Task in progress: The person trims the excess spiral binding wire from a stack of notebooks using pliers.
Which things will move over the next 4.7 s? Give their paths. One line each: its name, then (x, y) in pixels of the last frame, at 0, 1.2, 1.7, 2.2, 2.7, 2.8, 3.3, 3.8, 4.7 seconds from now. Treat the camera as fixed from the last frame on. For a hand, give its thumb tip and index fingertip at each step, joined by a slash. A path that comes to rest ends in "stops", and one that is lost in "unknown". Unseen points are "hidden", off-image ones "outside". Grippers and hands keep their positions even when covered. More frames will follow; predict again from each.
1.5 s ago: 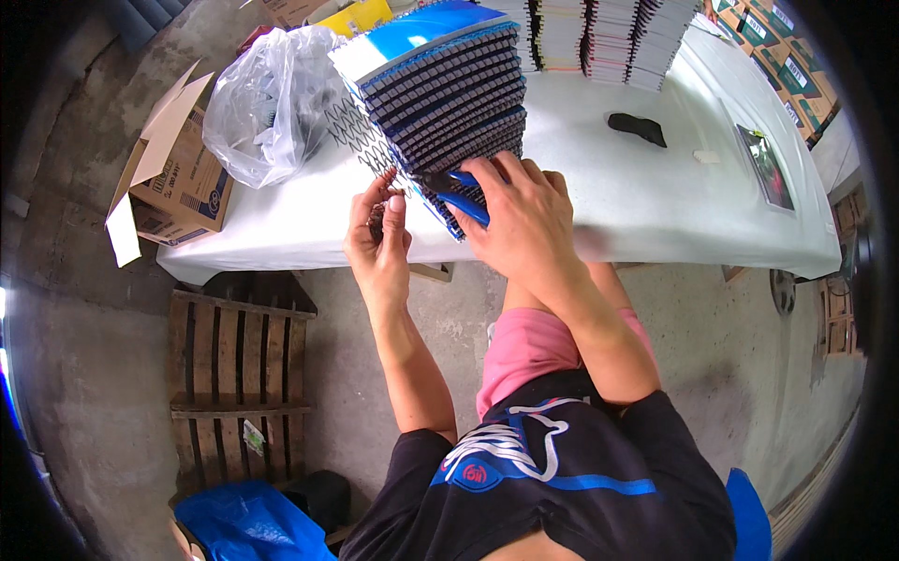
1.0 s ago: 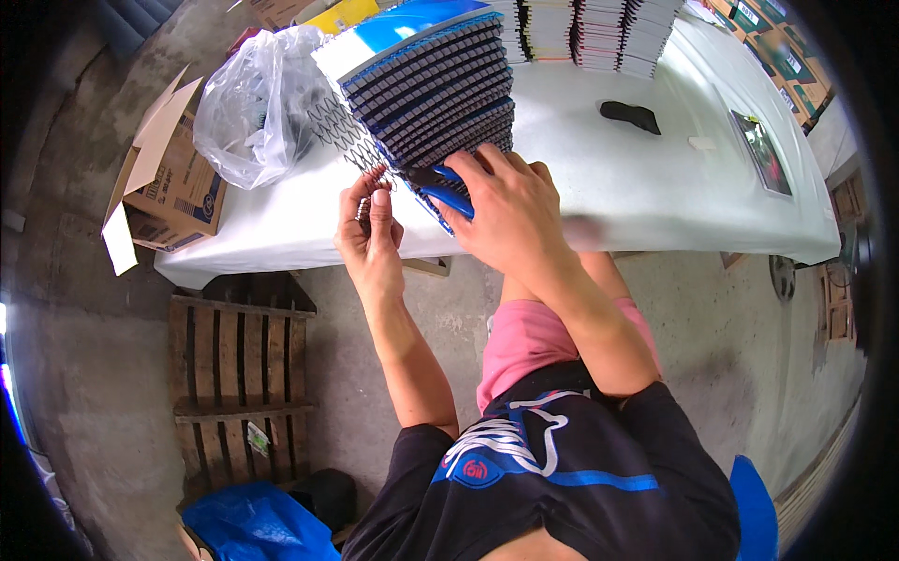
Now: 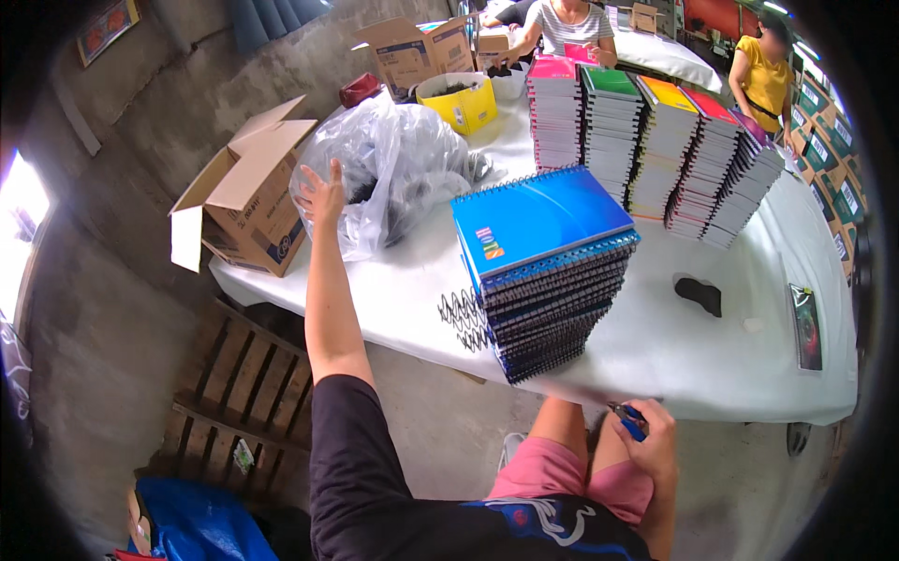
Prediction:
blue-handled cutting pliers: (628, 418) (561, 371) (541, 352) (528, 341) (533, 342) (531, 341) (545, 347) (559, 354) (531, 333)
black spiral wire offcuts: hidden hidden (469, 312) (469, 317) (473, 327) (472, 328) (454, 341) (457, 328) (462, 305)
left hand: (333, 158)/(303, 168) (466, 313)/(468, 301) (467, 314)/(461, 301) (468, 316)/(467, 304) (472, 323)/(470, 305) (474, 324)/(471, 307) (437, 330)/(453, 324) (436, 316)/(463, 298) (477, 303)/(477, 302)
right hand: (616, 424)/(628, 407) (548, 390)/(568, 346) (527, 368)/(552, 329) (527, 356)/(547, 334) (537, 358)/(555, 325) (534, 358)/(549, 326) (545, 359)/(559, 334) (552, 366)/(568, 330) (542, 349)/(552, 319)

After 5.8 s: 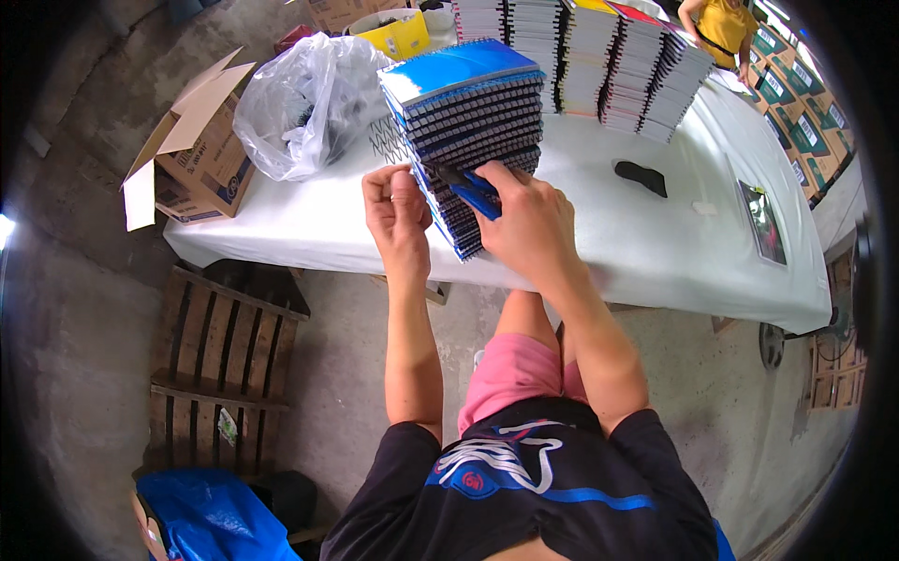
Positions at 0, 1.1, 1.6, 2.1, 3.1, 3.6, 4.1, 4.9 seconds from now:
blue-handled cutting pliers: (469, 189) (464, 172) (449, 161) (481, 181) (503, 190) (466, 164) (453, 160) (455, 153)
black spiral wire offcuts: hidden (380, 150) (378, 162) (360, 177) hidden hidden hidden hidden
left hand: (391, 176)/(403, 170) (393, 145)/(389, 133) (395, 151)/(390, 140) (345, 167)/(346, 154) (405, 151)/(382, 117) (383, 137)/(383, 119) (393, 142)/(383, 121) (398, 147)/(387, 126)
right hand: (474, 207)/(482, 181) (479, 193)/(484, 166) (463, 181)/(475, 151) (484, 190)/(490, 161) (504, 204)/(511, 164) (471, 177)/(481, 135) (468, 176)/(471, 137) (454, 171)/(466, 131)

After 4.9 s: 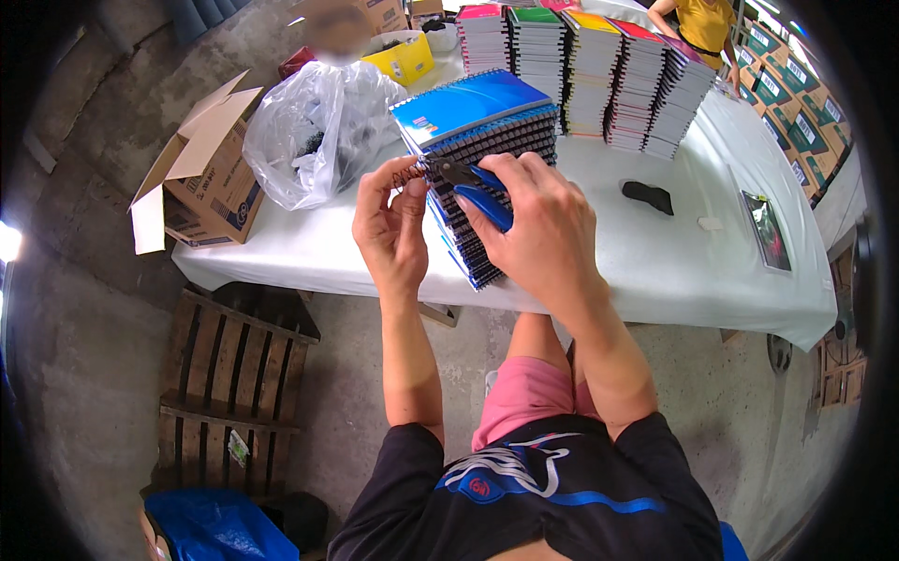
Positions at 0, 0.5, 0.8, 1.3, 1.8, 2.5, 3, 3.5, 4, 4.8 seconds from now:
blue-handled cutting pliers: (475, 188) (546, 206) (602, 247) (596, 298) (615, 304) (502, 193) (476, 197) (486, 204) (478, 208) (473, 217)
left hand: (418, 182)/(407, 160) (295, 130)/(269, 115) (295, 170)/(291, 153) (774, 484)/(797, 444) (616, 553)/outside (411, 112)/(449, 104) stops
right hand: (474, 206)/(486, 166) (534, 221)/(543, 184) (584, 259)/(594, 230) (590, 309)/(596, 278) (609, 317)/(616, 286) (498, 218)/(489, 169) (482, 216)/(472, 182) (485, 225)/(487, 178) (476, 223)/(472, 194) (471, 231)/(471, 198)

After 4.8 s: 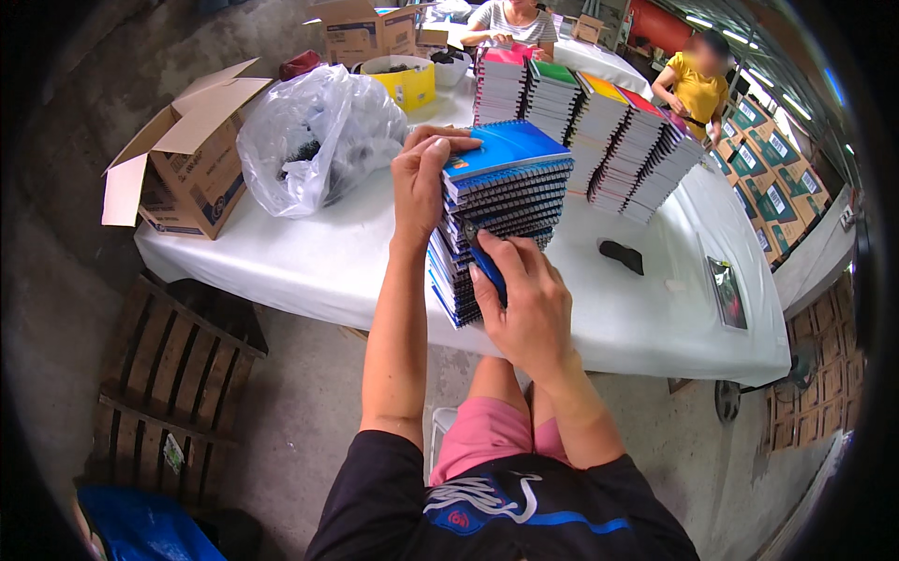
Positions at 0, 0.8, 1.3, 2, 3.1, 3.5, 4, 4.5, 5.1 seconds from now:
blue-handled cutting pliers: (483, 258) (490, 262) (498, 286) (496, 276) (491, 289) (481, 284) stops
left hand: (438, 144)/(473, 141) (439, 143)/(472, 140) (449, 145)/(481, 143) (440, 143)/(473, 142) (433, 143)/(468, 139) (430, 142)/(466, 137) (428, 139)/(460, 136) (421, 133)/(454, 132) (415, 135)/(445, 127)
right hand: (480, 271)/(485, 239) (488, 275)/(496, 242) (509, 269)/(488, 269) (488, 292)/(492, 256) (477, 298)/(484, 269) (476, 290)/(481, 256) (477, 294)/(487, 262) (476, 294)/(487, 261) (469, 291)/(474, 272)

